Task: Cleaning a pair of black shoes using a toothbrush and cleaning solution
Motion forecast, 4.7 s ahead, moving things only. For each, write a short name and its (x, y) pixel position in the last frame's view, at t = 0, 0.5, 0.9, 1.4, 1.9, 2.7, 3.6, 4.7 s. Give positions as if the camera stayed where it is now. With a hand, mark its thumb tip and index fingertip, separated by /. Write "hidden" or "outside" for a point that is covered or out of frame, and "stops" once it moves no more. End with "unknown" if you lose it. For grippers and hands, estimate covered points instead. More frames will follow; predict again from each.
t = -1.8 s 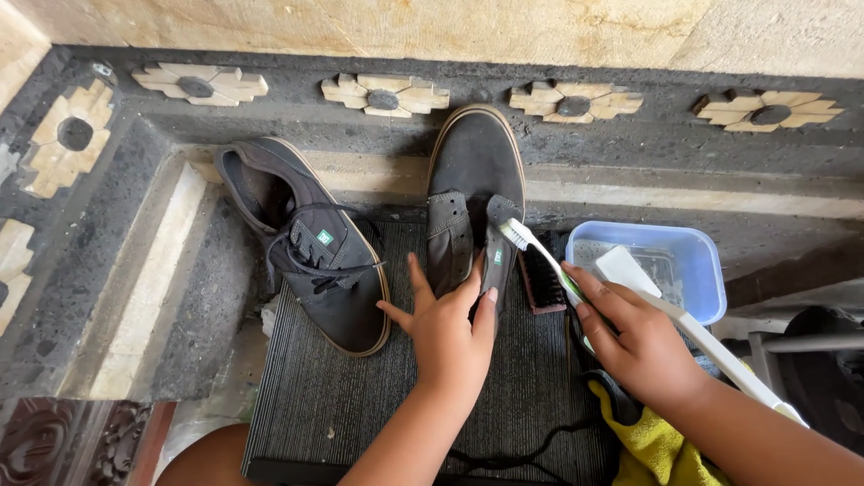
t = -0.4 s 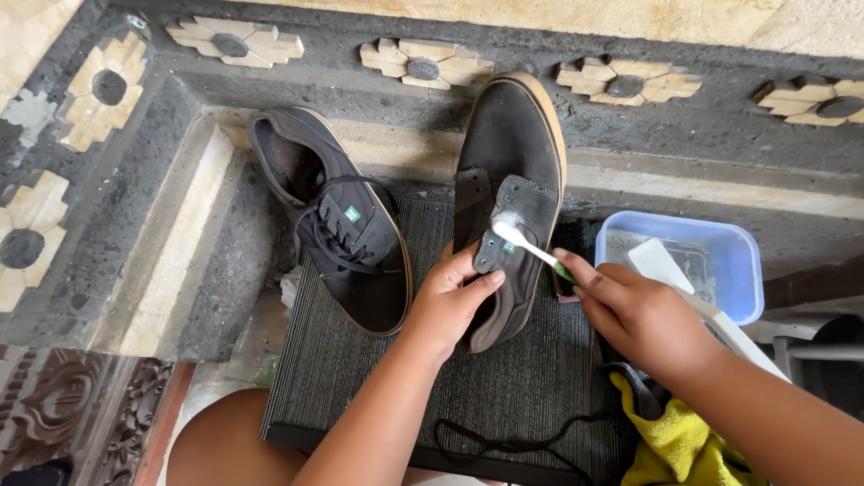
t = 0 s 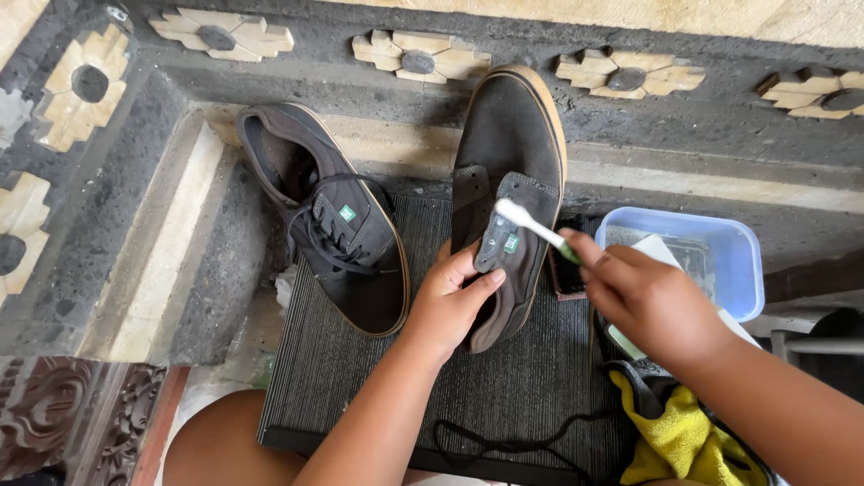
black shoe without laces: (508, 205) (509, 205) (508, 203) (508, 201) (509, 202) (518, 187) (511, 201) (511, 201)
white and green toothbrush: (559, 244) (552, 274) (549, 290) (567, 249) (558, 266) (669, 264) (682, 275) (575, 290)
left hand: (502, 275)/(508, 248) (502, 276)/(506, 246) (503, 278)/(512, 259) (515, 293)/(513, 271) (520, 286)/(523, 272) (542, 286)/(521, 292) (518, 291)/(510, 281) (516, 290)/(516, 271)
right hand: (590, 282)/(569, 236) (585, 310)/(558, 264) (583, 318)/(555, 280) (597, 287)/(575, 241) (594, 307)/(570, 257) (691, 303)/(681, 255) (711, 311)/(708, 286) (594, 326)/(582, 298)

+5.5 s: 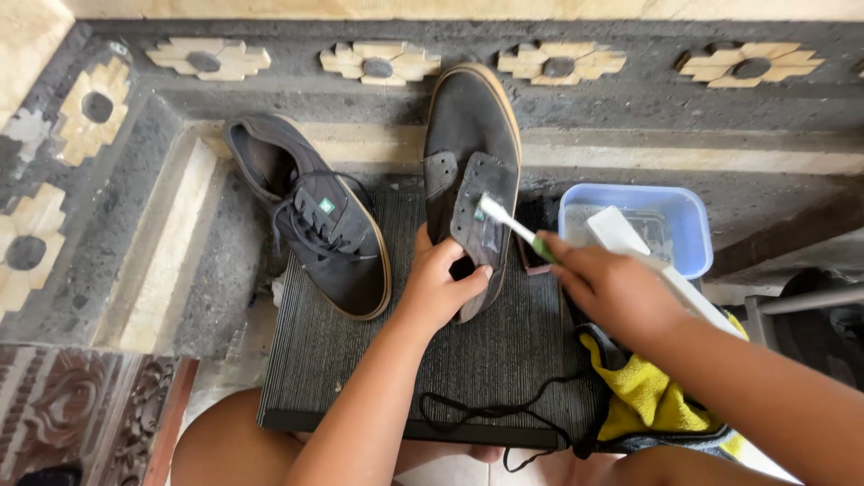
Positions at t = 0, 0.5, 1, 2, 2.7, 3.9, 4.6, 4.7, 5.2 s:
black shoe without laces: (471, 186) (473, 189) (474, 188) (475, 185) (472, 203) (489, 179) stops
white and green toothbrush: (535, 242) (528, 244) (532, 292) (539, 266) (611, 246) (569, 282) (545, 261) (547, 257) (548, 234)
left hand: (485, 280)/(481, 248) (488, 280)/(486, 244) (463, 270)/(483, 245) (467, 231)/(463, 227) (515, 298)/(481, 271) (483, 283)/(483, 274) (494, 290)/(482, 288) stops
right hand: (552, 271)/(546, 246) (547, 274)/(538, 244) (562, 324)/(538, 285) (563, 292)/(549, 259) (650, 272)/(631, 254) (594, 317)/(587, 279) (567, 288)/(558, 259) (570, 288)/(561, 259) (574, 257)/(566, 231)

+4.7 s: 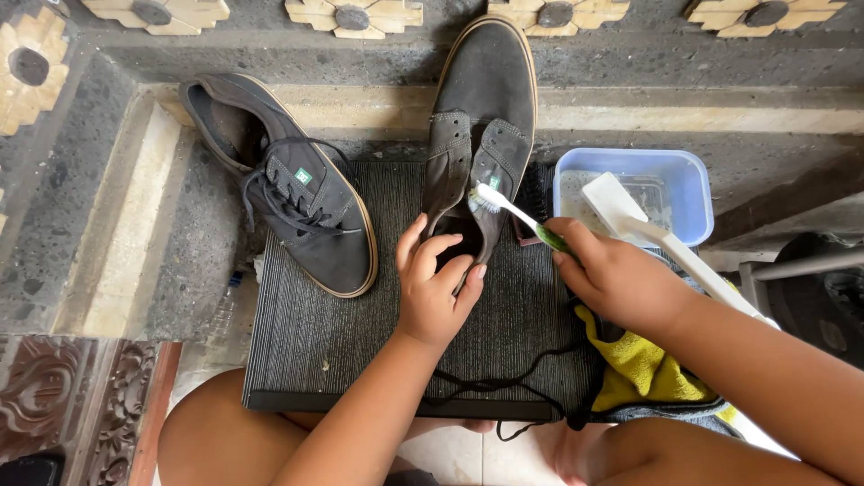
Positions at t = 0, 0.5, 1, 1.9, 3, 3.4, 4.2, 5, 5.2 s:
white and green toothbrush: (537, 228) (538, 203) (551, 183) (542, 238) (512, 275) (505, 278) (596, 230) (524, 278) (509, 294)
left hand: (482, 264)/(469, 263) (476, 262)/(468, 265) (479, 263)/(471, 264) (482, 263)/(471, 259) (472, 260)/(462, 263) (469, 263)/(462, 266) (472, 271)/(464, 271) (457, 268)/(464, 236) (460, 267)/(466, 241)
right hand: (561, 260)/(552, 230) (565, 227)/(557, 200) (578, 206)/(569, 181) (561, 273)/(552, 245) (509, 313)/(515, 287) (502, 317)/(504, 303) (615, 259)/(606, 238) (531, 326)/(529, 282) (513, 350)/(513, 306)

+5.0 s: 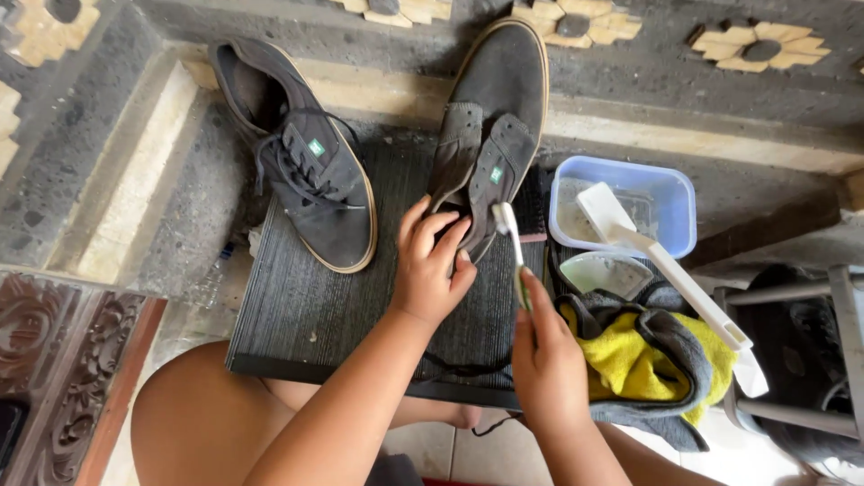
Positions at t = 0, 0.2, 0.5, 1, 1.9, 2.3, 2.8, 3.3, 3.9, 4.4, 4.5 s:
black shoe without laces: (487, 139) (488, 138) (491, 137) (490, 138) (489, 140) (484, 137) (487, 139) (473, 137) (488, 135) (485, 185) (489, 197)
white and green toothbrush: (520, 270) (503, 286) (502, 252) (499, 250) (498, 245) (501, 281) (501, 263) (494, 282) (507, 268) (598, 280) (616, 270)
left hand: (457, 254)/(467, 223) (460, 253)/(469, 229) (462, 252)/(469, 230) (467, 255)/(465, 247) (469, 255)/(460, 253) (468, 257)/(457, 257) (469, 257)/(454, 259) (470, 253)/(459, 250) (477, 238)/(476, 221) (445, 291)/(448, 239) (449, 321)/(443, 264)
right hand: (521, 316)/(524, 275) (501, 339)/(505, 297) (489, 306)/(503, 262) (484, 306)/(502, 262) (495, 302)/(500, 260) (501, 327)/(505, 291) (504, 310)/(506, 273) (493, 334)/(495, 288) (501, 319)/(509, 271) (592, 328)/(605, 272) (613, 319)/(621, 274)

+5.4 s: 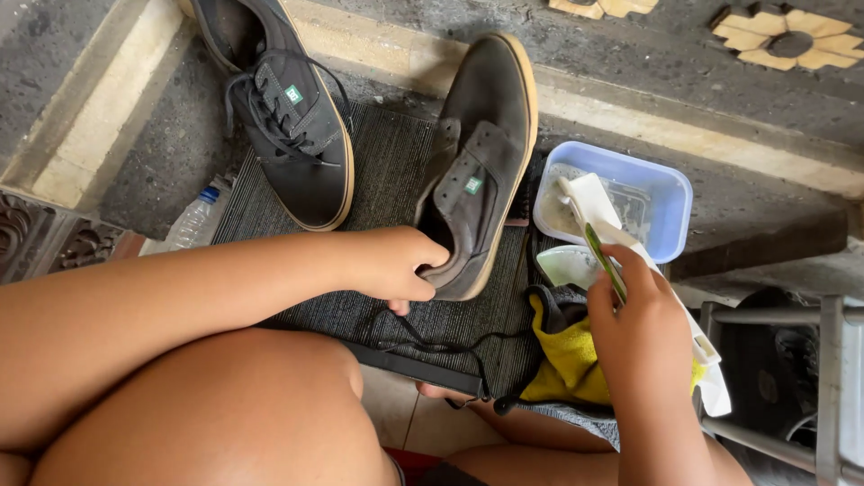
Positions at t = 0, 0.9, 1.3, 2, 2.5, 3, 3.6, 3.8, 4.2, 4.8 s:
white and green toothbrush: (594, 243) (548, 307) (557, 284) (541, 296) (530, 301) (495, 322) (511, 307) (524, 285) (524, 294) (529, 305)
left hand: (426, 289)/(421, 294) (453, 299)/(458, 280) (446, 278)/(478, 244) (429, 261)/(429, 261) (422, 271)/(422, 268) (423, 270)/(411, 270) (431, 262)/(437, 251) (431, 263)/(437, 248) (441, 261)/(454, 244) (453, 270)/(462, 260)
right hand: (605, 281)/(608, 248) (560, 355)/(564, 319) (570, 346)/(573, 301) (555, 343)/(559, 305) (547, 344)/(547, 308) (517, 367)/(514, 330) (521, 350)/(533, 314) (531, 337)/(543, 299) (530, 337)/(542, 307) (535, 347)/(547, 317)

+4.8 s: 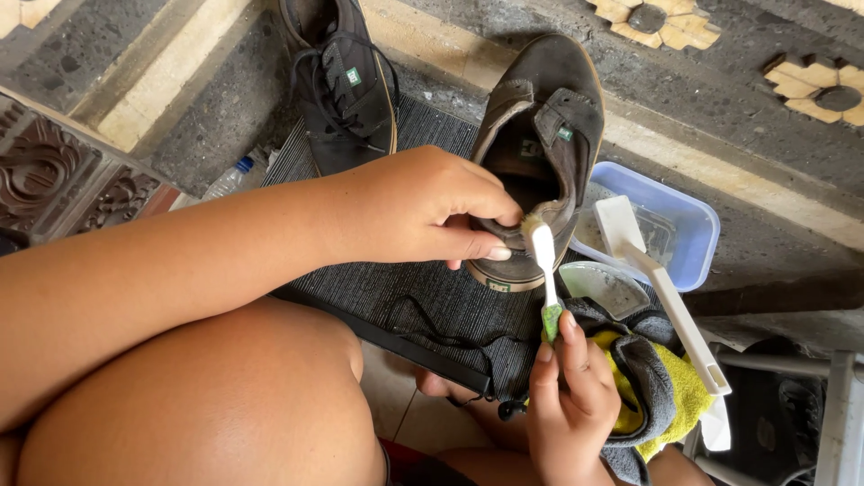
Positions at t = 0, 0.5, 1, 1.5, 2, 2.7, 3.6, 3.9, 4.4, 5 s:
black shoe without laces: (537, 159) (537, 158) (517, 159) (513, 158) (545, 148) (544, 152) (537, 155) (538, 154) (551, 152) (554, 152)
white and green toothbrush: (551, 308) (584, 296) (605, 252) (618, 253) (567, 302) (574, 280) (562, 287) (567, 293) (548, 311) (550, 308)
left hand: (496, 254)/(506, 247) (501, 247)/(504, 238) (452, 272)/(461, 265) (455, 273)/(456, 268) (506, 215)/(509, 203) (512, 225)/(510, 213) (511, 220)/(501, 208) (511, 223)/(505, 205) (533, 217)/(526, 201) (534, 189)/(521, 177)
right hand: (551, 349)/(567, 320) (573, 347)/(598, 312) (617, 293)/(613, 261) (634, 298)/(625, 258) (568, 362)/(589, 330) (576, 342)/(596, 307) (561, 342)/(580, 310) (564, 344)/(586, 317) (543, 358)/(567, 331) (547, 356)/(571, 329)

